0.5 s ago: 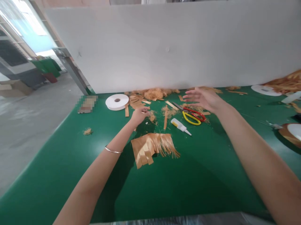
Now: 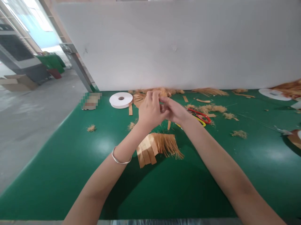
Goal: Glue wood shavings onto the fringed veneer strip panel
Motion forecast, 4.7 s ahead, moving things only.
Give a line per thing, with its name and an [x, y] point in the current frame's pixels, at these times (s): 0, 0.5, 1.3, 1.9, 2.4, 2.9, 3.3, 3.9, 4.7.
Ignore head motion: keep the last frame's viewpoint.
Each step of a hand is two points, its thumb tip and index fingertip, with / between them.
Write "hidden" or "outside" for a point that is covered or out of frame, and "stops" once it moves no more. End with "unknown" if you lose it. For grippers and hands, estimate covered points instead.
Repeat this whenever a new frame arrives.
fringed veneer strip panel: [158, 147] [158, 147] [158, 147] [160, 153] [159, 153] [160, 153] [160, 154] [159, 155] [159, 157]
left hand: [163, 107]/[160, 95] [146, 112]/[144, 115] [145, 120]/[143, 116] [152, 147]/[147, 134] [154, 147]/[147, 134] [156, 149]/[148, 133] [156, 150]/[148, 133] [147, 139]/[147, 139] [157, 157]/[151, 144]
right hand: [158, 99]/[152, 101] [174, 104]/[172, 106] [172, 108]/[171, 109] [171, 148]/[175, 146] [155, 143]/[158, 141] [159, 128]/[162, 131] [154, 132]/[157, 136] [155, 144]/[158, 145] [160, 144]/[162, 152]

